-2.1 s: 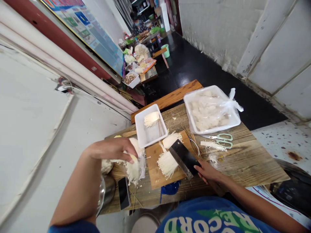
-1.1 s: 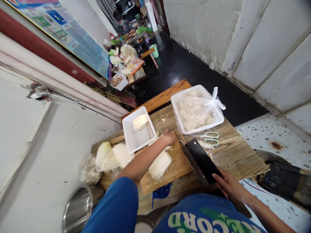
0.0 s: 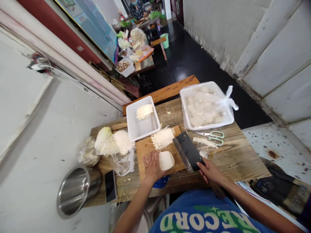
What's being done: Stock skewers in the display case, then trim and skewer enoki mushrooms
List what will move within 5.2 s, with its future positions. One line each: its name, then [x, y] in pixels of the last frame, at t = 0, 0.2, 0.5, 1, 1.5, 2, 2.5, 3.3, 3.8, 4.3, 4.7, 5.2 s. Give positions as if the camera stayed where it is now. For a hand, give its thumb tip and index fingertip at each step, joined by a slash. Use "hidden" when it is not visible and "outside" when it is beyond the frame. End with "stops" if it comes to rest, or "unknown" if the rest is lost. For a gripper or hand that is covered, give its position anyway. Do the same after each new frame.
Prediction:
cleaver with wooden handle: [190, 153] [187, 157] [185, 162] [185, 163] [185, 163] [185, 163] [180, 161] [178, 161] stops
thick bunch of enoki mushrooms: [162, 162] [162, 161] [160, 163] [160, 163] [160, 162] [160, 162] [159, 163] [157, 165] [160, 167] [160, 168] [158, 167] [160, 164]
left hand: [166, 171]/[158, 152] [169, 164]/[162, 149] [174, 162]/[168, 150] [174, 161]/[169, 150] [174, 160]/[170, 149] [174, 160]/[169, 149] [173, 159]/[167, 149] [173, 158]/[168, 149] [169, 160]/[169, 154] [166, 162]/[169, 159] [164, 162]/[166, 160] [121, 157]/[124, 159]
right hand: [196, 164]/[199, 166] [193, 166]/[196, 170] [191, 171]/[194, 175] [191, 173]/[194, 177] [191, 172]/[194, 177] [189, 171]/[192, 176] [184, 170]/[187, 173] [182, 170]/[184, 173] [183, 169]/[185, 171] stops

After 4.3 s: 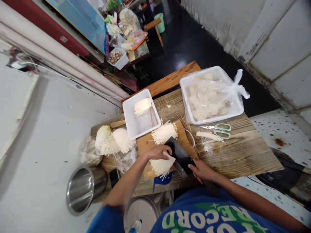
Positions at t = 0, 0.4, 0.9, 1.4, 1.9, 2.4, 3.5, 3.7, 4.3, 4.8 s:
cleaver with wooden handle: [181, 158] [181, 158] [181, 158] [197, 154] [210, 157] [197, 152] [188, 158] [188, 158] [186, 157] [183, 156]
thick bunch of enoki mushrooms: [163, 165] [161, 165] [163, 161] [163, 161] [163, 161] [164, 158] [163, 161] stops
thin slice of enoki mushrooms: hidden hidden [131, 168] [145, 144] [167, 135] [165, 134] stops
left hand: [169, 160]/[172, 156] [166, 160]/[168, 158] [116, 162]/[121, 163] [153, 142]/[156, 139] [173, 132]/[176, 130] [178, 160]/[165, 146] [173, 157]/[168, 146] unknown
right hand: [187, 165]/[191, 168] [187, 165]/[191, 168] [187, 165]/[191, 167] [204, 165]/[208, 169] [218, 168]/[221, 173] [205, 162]/[208, 166] [196, 167]/[199, 170] [196, 167]/[200, 171] [193, 166]/[196, 170] [190, 166]/[193, 169]

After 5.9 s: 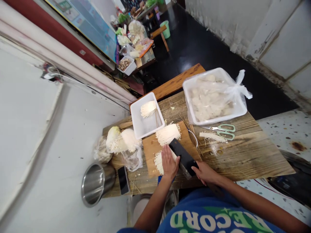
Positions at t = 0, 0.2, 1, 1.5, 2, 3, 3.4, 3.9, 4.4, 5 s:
cleaver with wooden handle: [185, 159] [185, 158] [186, 160] [178, 158] [174, 161] [182, 160] stops
thick bunch of enoki mushrooms: [163, 161] [162, 161] [167, 161] [160, 164] [158, 164] [163, 166] [164, 167] [163, 167] [162, 167] [164, 163]
left hand: [178, 155]/[169, 146] [178, 155]/[173, 147] [172, 153]/[166, 142] [174, 152]/[162, 145] [168, 156]/[159, 147] [169, 161]/[169, 153] [171, 160]/[172, 155] [168, 163]/[171, 161] [167, 165]/[170, 164] [138, 171]/[140, 169]
right hand: [191, 168]/[192, 169] [192, 166]/[194, 168] [191, 167]/[193, 168] [185, 167]/[186, 168] [180, 170]/[180, 172] [188, 167]/[189, 167] stops

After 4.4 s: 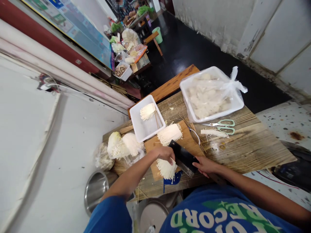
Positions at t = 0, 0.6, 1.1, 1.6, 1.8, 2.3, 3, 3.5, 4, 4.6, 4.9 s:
cleaver with wooden handle: [185, 159] [184, 158] [193, 156] [212, 153] [211, 152] [193, 151] [193, 158] [194, 163] [197, 171] stops
thick bunch of enoki mushrooms: [167, 168] [168, 164] [168, 164] [168, 164] [171, 163] [171, 162] [168, 165] stops
thin slice of enoki mushrooms: hidden [143, 178] [155, 147] [172, 137] [169, 135] stops
left hand: [172, 165]/[175, 164] [144, 172]/[146, 170] [161, 144]/[164, 141] [181, 138]/[185, 135] [181, 151]/[174, 141] [178, 164]/[170, 151] [179, 163]/[173, 153] stops
right hand: [192, 164]/[195, 165] [193, 163]/[196, 164] [202, 163]/[206, 165] [224, 164]/[227, 168] [222, 162]/[225, 166] [201, 162]/[205, 163] [200, 166]/[205, 169] [201, 171]/[205, 172] [204, 179]/[207, 177] stops

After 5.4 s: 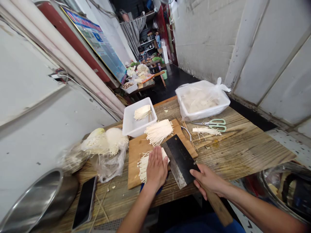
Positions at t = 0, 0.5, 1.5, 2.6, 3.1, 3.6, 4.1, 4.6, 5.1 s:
cleaver with wooden handle: [181, 162] [181, 167] [175, 164] [178, 173] [168, 170] [171, 169] [174, 168] [173, 166] [172, 166]
thick bunch of enoki mushrooms: [151, 164] [151, 166] [151, 170] [149, 170] [145, 171] [144, 173] [151, 177] stops
left hand: [165, 159]/[161, 147] [165, 159]/[161, 147] [167, 160]/[161, 148] [170, 158]/[160, 145] [161, 157]/[154, 145] [157, 162]/[155, 153] [163, 155]/[163, 157] [163, 154]/[159, 158] [166, 158]/[156, 161]
right hand: [187, 170]/[193, 173] [185, 173]/[187, 176] [178, 177]/[179, 177] [179, 181]/[179, 181] [173, 184]/[172, 184] unknown

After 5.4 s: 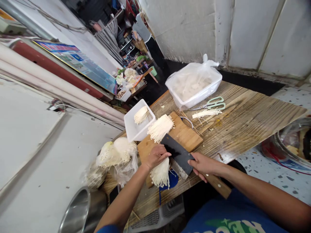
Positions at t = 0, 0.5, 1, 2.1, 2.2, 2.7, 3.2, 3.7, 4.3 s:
cleaver with wooden handle: [179, 157] [178, 158] [198, 150] [206, 153] [201, 156] [194, 160] [195, 163] [194, 164] [190, 162]
thick bunch of enoki mushrooms: [160, 172] [157, 169] [157, 169] [162, 160] [162, 163] [161, 165] stops
thin slice of enoki mushrooms: hidden [139, 173] [131, 152] [162, 129] stops
left hand: [170, 153]/[164, 158] [120, 157]/[129, 162] [137, 129]/[131, 139] [177, 156]/[161, 147] [176, 156]/[162, 147] [172, 158]/[167, 146] [174, 159]/[169, 147] unknown
right hand: [189, 163]/[190, 165] [189, 163]/[190, 166] [206, 159]/[213, 161] [216, 161]/[221, 164] [209, 165]/[213, 166] [203, 170]/[205, 171] [204, 171]/[205, 173] [203, 172]/[203, 174] [201, 171]/[200, 173]

